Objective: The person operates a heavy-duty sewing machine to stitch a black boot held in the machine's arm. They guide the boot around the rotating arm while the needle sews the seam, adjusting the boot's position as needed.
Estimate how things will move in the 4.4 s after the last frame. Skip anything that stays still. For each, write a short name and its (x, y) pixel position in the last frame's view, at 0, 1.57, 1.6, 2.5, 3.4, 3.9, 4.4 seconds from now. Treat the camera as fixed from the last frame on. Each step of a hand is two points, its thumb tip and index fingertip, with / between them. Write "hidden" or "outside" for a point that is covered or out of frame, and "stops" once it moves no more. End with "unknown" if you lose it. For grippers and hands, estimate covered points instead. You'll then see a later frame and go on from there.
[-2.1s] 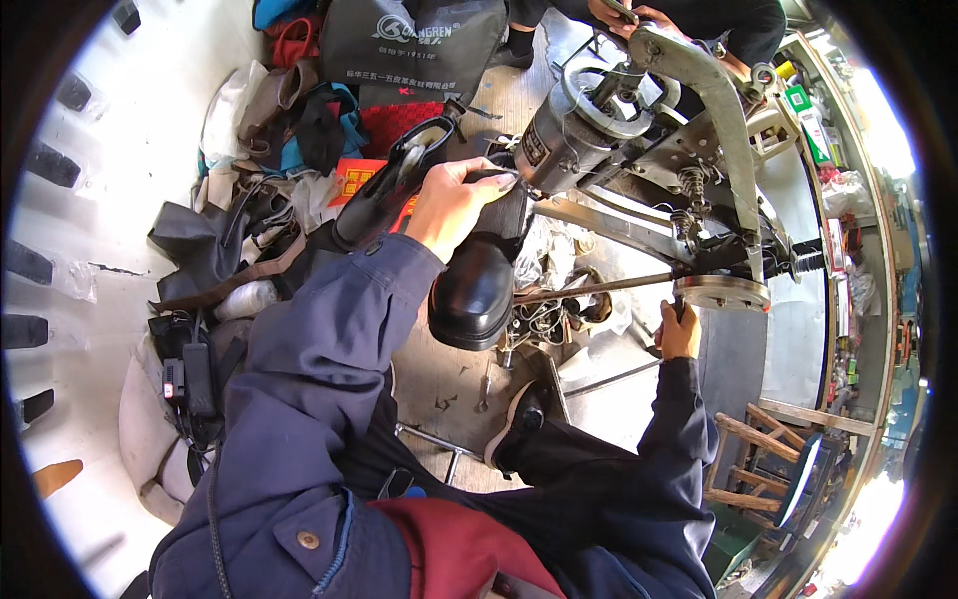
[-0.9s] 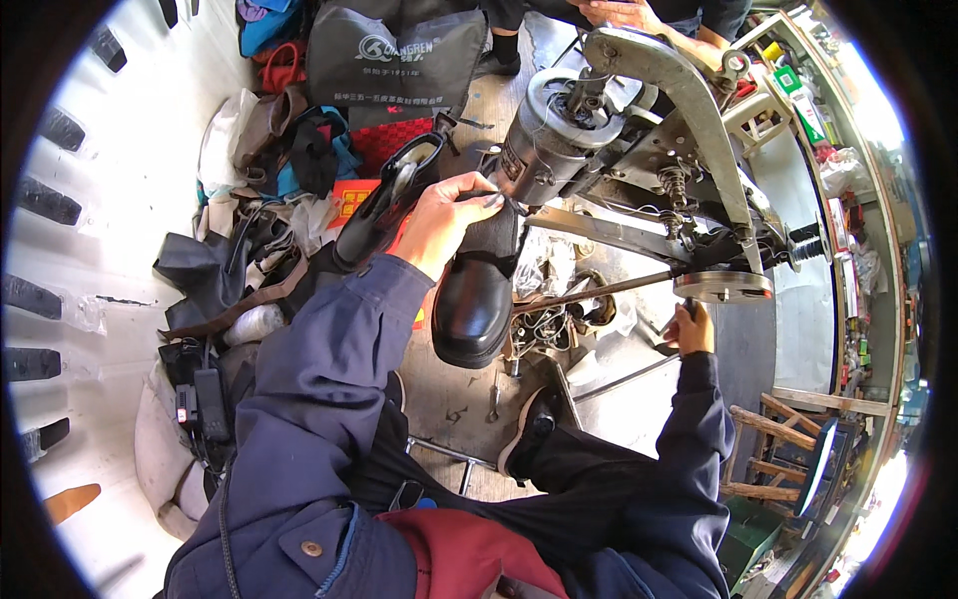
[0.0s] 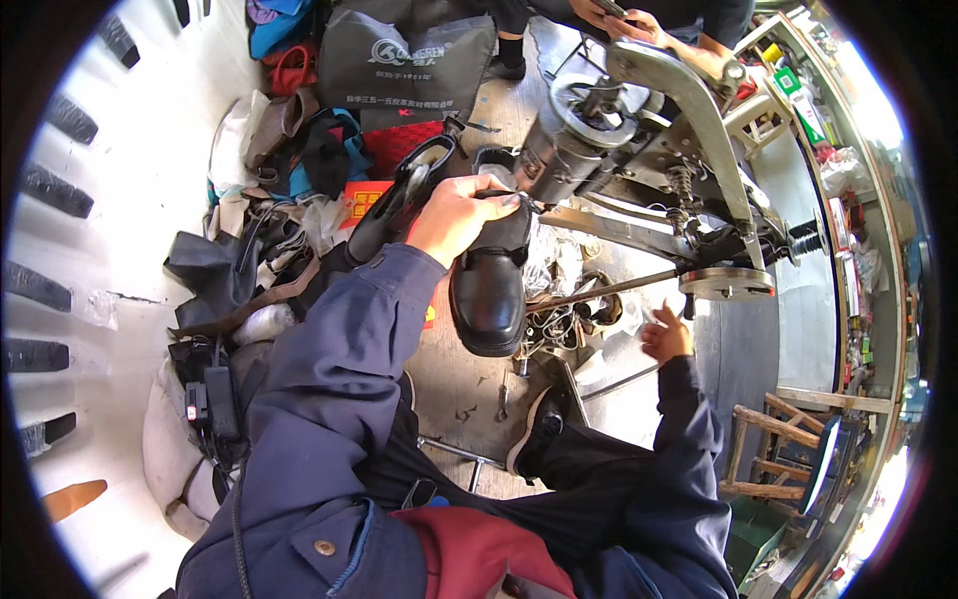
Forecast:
left hand: (515, 202)/(517, 203) (509, 197)/(513, 202) (509, 197)/(513, 201) (504, 196)/(503, 204) (502, 192)/(514, 187) (505, 190)/(520, 182) (504, 195)/(521, 176)
right hand: (666, 298)/(651, 310) (683, 295)/(689, 306) (679, 293)/(680, 305) (740, 291)/(737, 294) (672, 300)/(674, 295) (689, 299)/(688, 304) (722, 298)/(719, 304)

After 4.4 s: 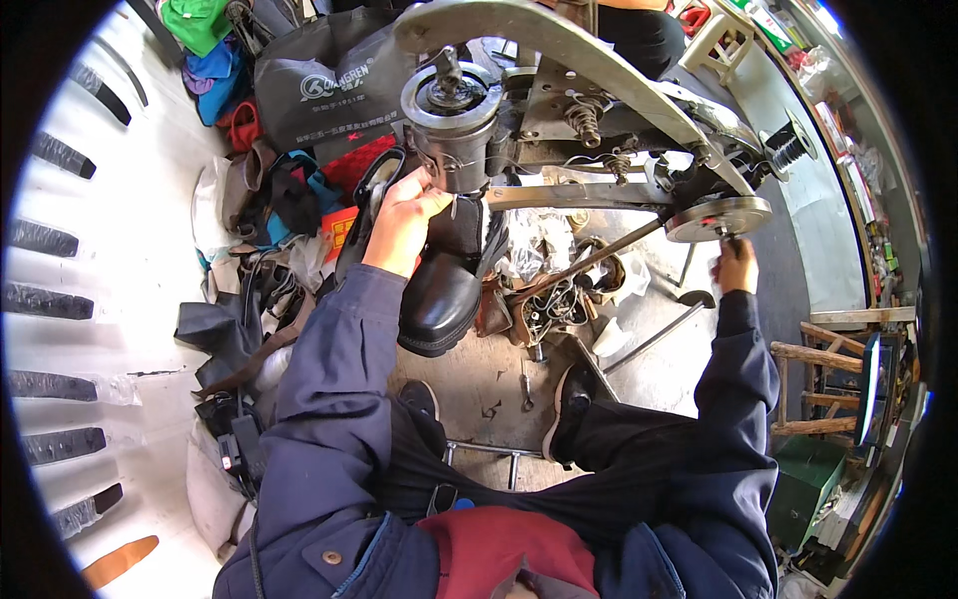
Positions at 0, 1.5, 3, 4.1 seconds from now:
left hand: (448, 194)/(461, 169) (447, 199)/(454, 197) (448, 201)/(443, 205) (457, 201)/(460, 182)
right hand: (724, 236)/(723, 243) (731, 223)/(728, 229) (677, 241)/(676, 245) (682, 236)/(679, 233)

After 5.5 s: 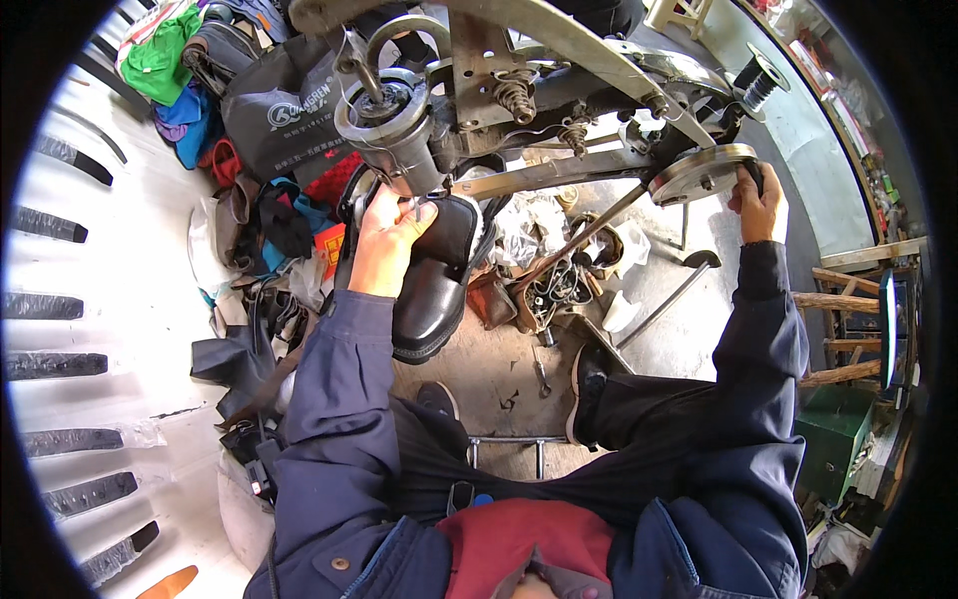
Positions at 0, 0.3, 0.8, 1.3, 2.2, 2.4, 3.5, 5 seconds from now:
black leather boot: (436, 276) (436, 274) (439, 276) (436, 282) (462, 292) (463, 292) (467, 292) (479, 280)
left hand: (433, 204)/(424, 169) (437, 207)/(428, 168) (443, 204)/(437, 182) (444, 224)/(441, 215) (450, 230)/(460, 227) (454, 228)/(458, 225) (452, 227)/(454, 232) (442, 232)/(442, 236)
right hand: (740, 168)/(739, 170) (688, 204)/(690, 195) (520, 242)/(517, 226) (463, 237)/(481, 255) (483, 227)/(497, 243) (485, 225)/(495, 239) (475, 215)/(515, 173) (653, 211)/(663, 214)

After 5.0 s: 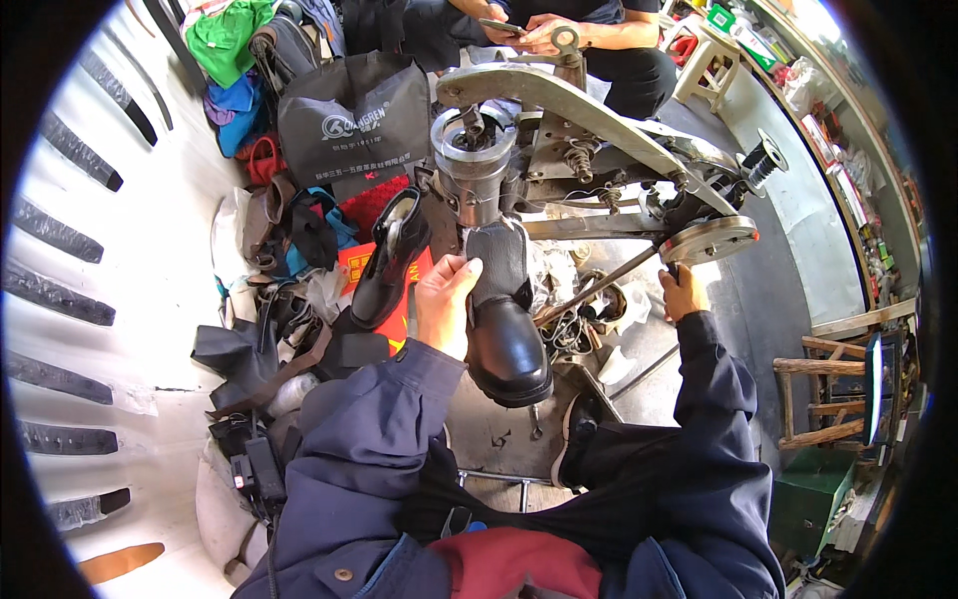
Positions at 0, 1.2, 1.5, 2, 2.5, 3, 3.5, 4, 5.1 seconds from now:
black leather boot: (503, 313) (499, 307) (497, 308) (494, 309) (493, 310) (487, 309) (484, 308) stops
sewing machine hand wheel with crank: (709, 240) (706, 242) (707, 240) (707, 241) (709, 242) (710, 241) (710, 242) (710, 241) (690, 242)
left hand: (476, 265)/(475, 269) (477, 254)/(473, 260) (472, 256)/(469, 262) (472, 254)/(474, 252) (479, 254)/(476, 260) (477, 250)/(475, 254) (478, 250)/(476, 251) (476, 247)/(480, 243) (484, 251)/(483, 256)
right hand: (659, 273)/(667, 277) (704, 260)/(708, 263) (727, 238)/(721, 237) (662, 273)/(673, 273) (660, 276)/(669, 285) (690, 269)/(694, 272) (714, 257)/(715, 264) (737, 249)/(738, 258) (508, 228)/(537, 230)

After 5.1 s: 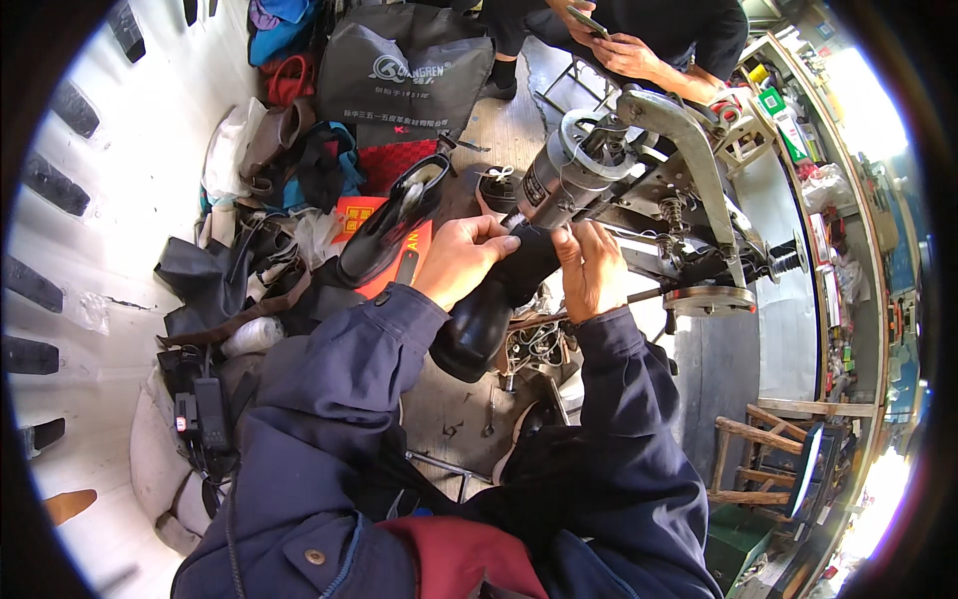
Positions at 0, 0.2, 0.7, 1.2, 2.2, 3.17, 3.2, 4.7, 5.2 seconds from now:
black leather boot: (491, 299) (490, 296) (498, 303) (499, 298) (501, 292) (508, 286) (508, 286) (504, 294) (505, 298)
left hand: (514, 244)/(509, 248) (508, 247)/(506, 245) (507, 246)/(504, 244) (502, 241)/(501, 237) (502, 236)/(498, 233) (504, 232)/(499, 230) (504, 232)/(500, 230) (492, 272)/(478, 251) (503, 260)/(500, 240)
right hand: (553, 232)/(572, 241) (563, 232)/(575, 238) (667, 317)/(680, 320) (735, 307)/(733, 310) (702, 304)/(700, 306) (575, 281)/(572, 266) (572, 273)/(568, 256) (516, 269)/(515, 273) (520, 269)/(520, 272)

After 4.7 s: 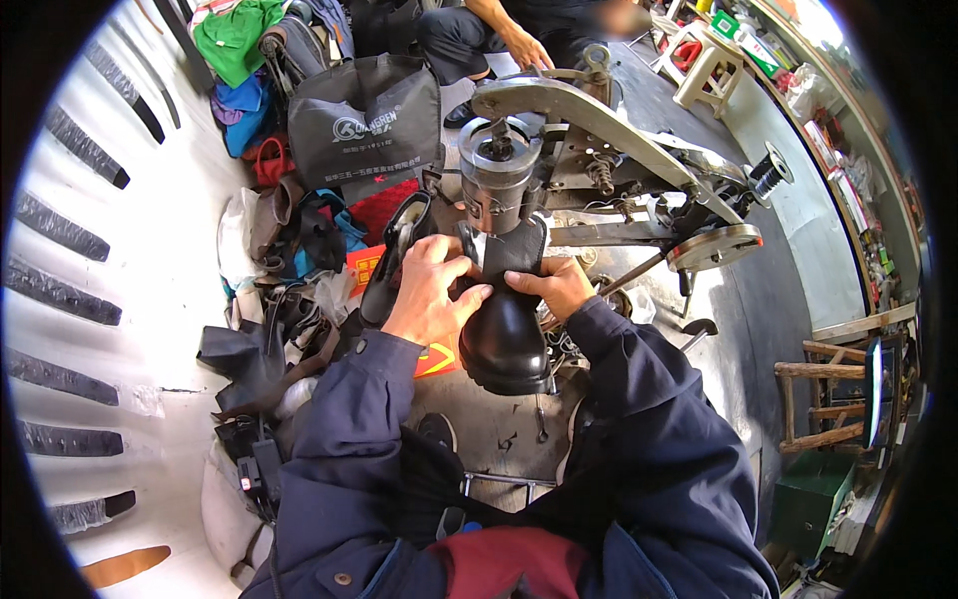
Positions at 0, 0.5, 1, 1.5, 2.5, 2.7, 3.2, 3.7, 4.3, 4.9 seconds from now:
black leather boot: (504, 304) (508, 308) (517, 312) (524, 308) (515, 313) (513, 313) (513, 312) (514, 313) (512, 311) (512, 305)
left hand: (484, 287)/(467, 271) (490, 273)/(489, 255) (507, 273)/(504, 257) (502, 277)/(501, 274) (502, 279)/(491, 274) (499, 280)/(488, 276) (502, 279)/(491, 279) (499, 278)/(492, 281) stops
right hand: (510, 277)/(514, 281) (515, 276)/(519, 279) (525, 271)/(520, 270) (529, 270)/(525, 270) (549, 237)/(573, 224) (548, 218)/(556, 218) (540, 213)/(549, 215) (686, 280)/(705, 281) (751, 248)/(749, 254) (747, 246)/(747, 252)

